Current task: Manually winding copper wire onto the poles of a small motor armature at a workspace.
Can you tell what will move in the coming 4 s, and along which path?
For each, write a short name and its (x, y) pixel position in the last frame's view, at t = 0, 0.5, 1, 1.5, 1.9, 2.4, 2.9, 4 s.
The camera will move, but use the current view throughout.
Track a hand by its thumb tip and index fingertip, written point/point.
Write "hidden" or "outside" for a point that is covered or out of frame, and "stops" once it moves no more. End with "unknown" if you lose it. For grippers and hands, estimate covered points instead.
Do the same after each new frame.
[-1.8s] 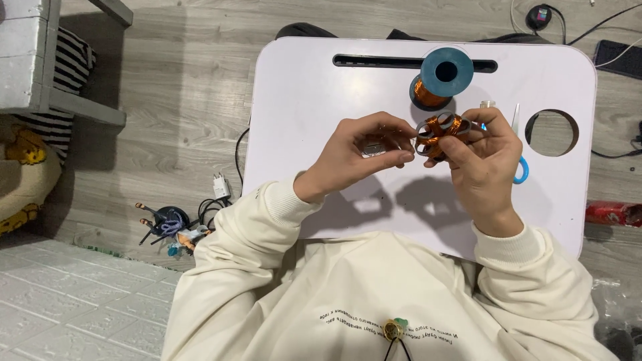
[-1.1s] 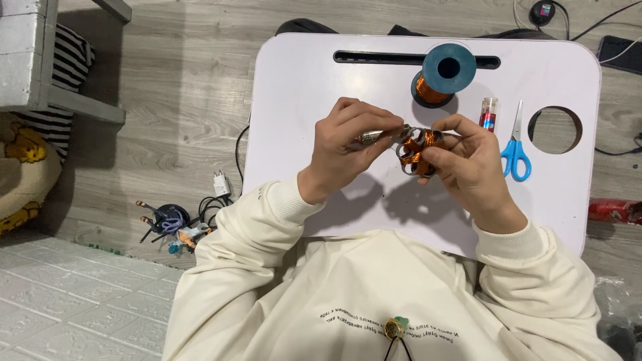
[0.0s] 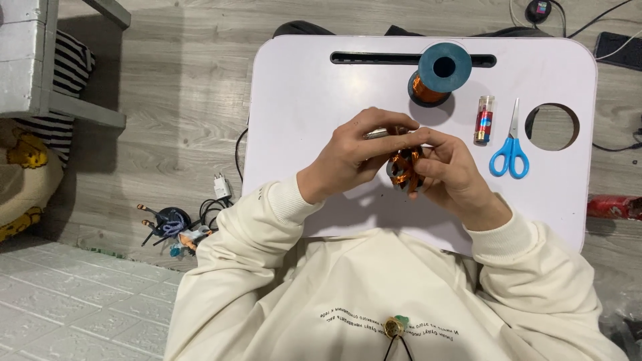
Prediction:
copper-wound motor armature core: (405, 166) (416, 148) (420, 135) (423, 131) (420, 131) (417, 129) (409, 139) (398, 154)
left hand: (400, 139)/(424, 137) (401, 154)/(409, 120) (414, 147)/(414, 118) (419, 155)/(409, 120) (413, 150)/(405, 125) (408, 142)/(409, 115) (402, 138)/(411, 122) (398, 146)/(409, 139)
right hand: (415, 164)/(403, 147) (428, 149)/(424, 130) (423, 143)/(448, 104) (427, 141)/(447, 102) (425, 145)/(449, 106) (417, 144)/(438, 111) (424, 148)/(432, 125) (445, 145)/(440, 149)

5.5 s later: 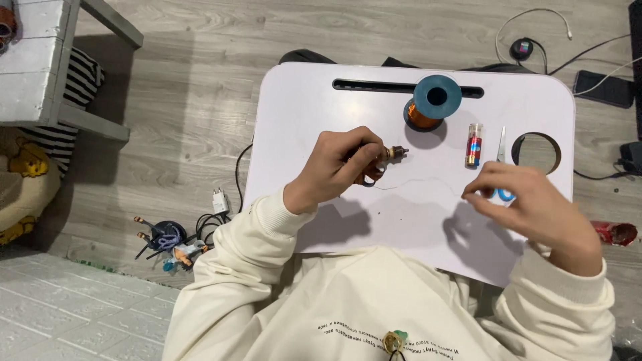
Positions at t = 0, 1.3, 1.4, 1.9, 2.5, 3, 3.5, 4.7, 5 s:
copper-wound motor armature core: (372, 170) (384, 150) (387, 161) (394, 173) (386, 144) (383, 153) (381, 184) (383, 162) (388, 188)
left hand: (374, 144)/(377, 159) (386, 159)/(395, 132) (387, 166)/(401, 144) (391, 186)/(402, 162) (380, 146)/(378, 129) (384, 158)/(381, 146) (386, 173)/(385, 173) (387, 163)/(393, 147) (392, 183)/(398, 170)
right hand: (469, 200)/(463, 200) (403, 167)/(401, 168) (408, 166)/(408, 167) (417, 147)/(417, 151) (385, 168)/(383, 171) (401, 166)/(394, 166) (410, 162)/(406, 162) (420, 160)/(419, 160) (415, 154)/(413, 155)

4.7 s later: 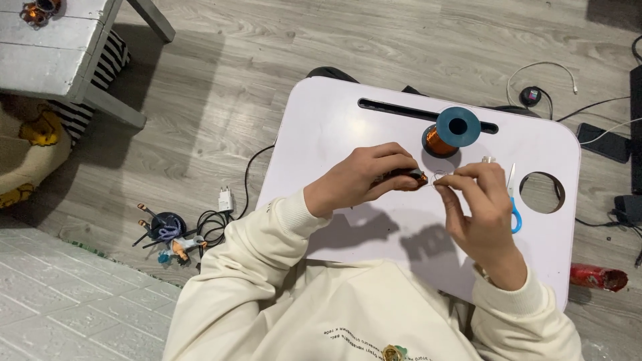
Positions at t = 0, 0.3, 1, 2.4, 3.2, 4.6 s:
copper-wound motor armature core: (409, 178) (414, 203) (409, 148) (407, 218) (400, 170) (400, 166)
left hand: (413, 180)/(420, 165) (418, 198)/(425, 187) (410, 161)/(405, 144) (414, 219)/(414, 209) (395, 164)/(395, 156) (410, 165)/(410, 160)
right hand: (442, 181)/(441, 181) (438, 175)/(435, 176) (406, 200)/(406, 199) (431, 209)/(424, 210) (419, 207)/(409, 199) (446, 182)/(440, 179)

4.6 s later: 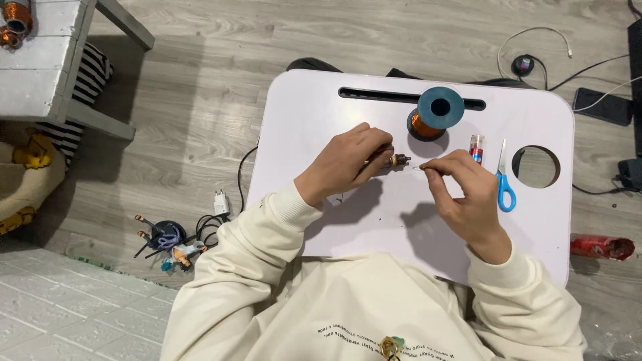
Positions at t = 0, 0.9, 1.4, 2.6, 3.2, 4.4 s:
copper-wound motor armature core: (381, 154) (376, 174) (372, 180) (367, 177) (362, 177) (362, 184)
left hand: (392, 153)/(391, 147) (399, 180)/(400, 168) (396, 185)/(392, 187) (393, 182)/(387, 183) (391, 178)/(393, 178) (394, 186)/(393, 187)
right hand: (430, 167)/(424, 164) (430, 177)/(427, 166) (415, 194)/(409, 180) (437, 193)/(430, 192) (412, 195)/(409, 184) (447, 197)/(441, 210)

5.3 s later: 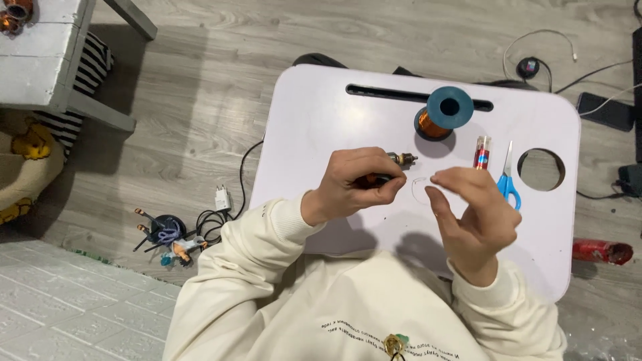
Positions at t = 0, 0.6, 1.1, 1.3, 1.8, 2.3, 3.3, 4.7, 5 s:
copper-wound motor armature core: (373, 180) (377, 180) (376, 181) (376, 180) (375, 178) (375, 176) (388, 184) (409, 179) (417, 187)
left hand: (404, 178)/(405, 177) (405, 178)/(408, 178) (400, 171)/(404, 173) (402, 170)/(407, 174) (404, 171)/(408, 179) (408, 175)/(411, 173) (416, 190)/(411, 192) (410, 170)/(427, 163) (410, 173)/(425, 165)
right hand: (427, 186)/(440, 181) (420, 178)/(421, 173) (415, 184)/(413, 172) (412, 185)/(413, 173) (460, 174)/(450, 179) (431, 185)/(423, 165) (513, 153)/(513, 156) (463, 160)/(464, 163) (447, 152)/(449, 158)

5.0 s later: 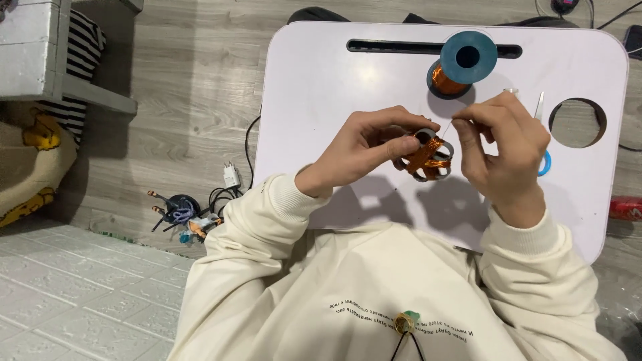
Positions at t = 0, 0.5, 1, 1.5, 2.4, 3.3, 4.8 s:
copper-wound motor armature core: (425, 155) (417, 114) (409, 111) (403, 110) (394, 112) (367, 90) (430, 134)
left hand: (416, 141)/(435, 129) (397, 111)/(405, 92) (402, 115)/(403, 97) (412, 126)/(414, 86) (408, 127)/(398, 95) (378, 108)/(358, 67) (420, 132)/(421, 104)
right hand: (461, 111)/(464, 118) (423, 134)/(416, 134) (413, 139)/(410, 144) (426, 137)/(419, 139) (407, 139)/(399, 155) (392, 177)/(385, 178) (448, 133)/(435, 118)

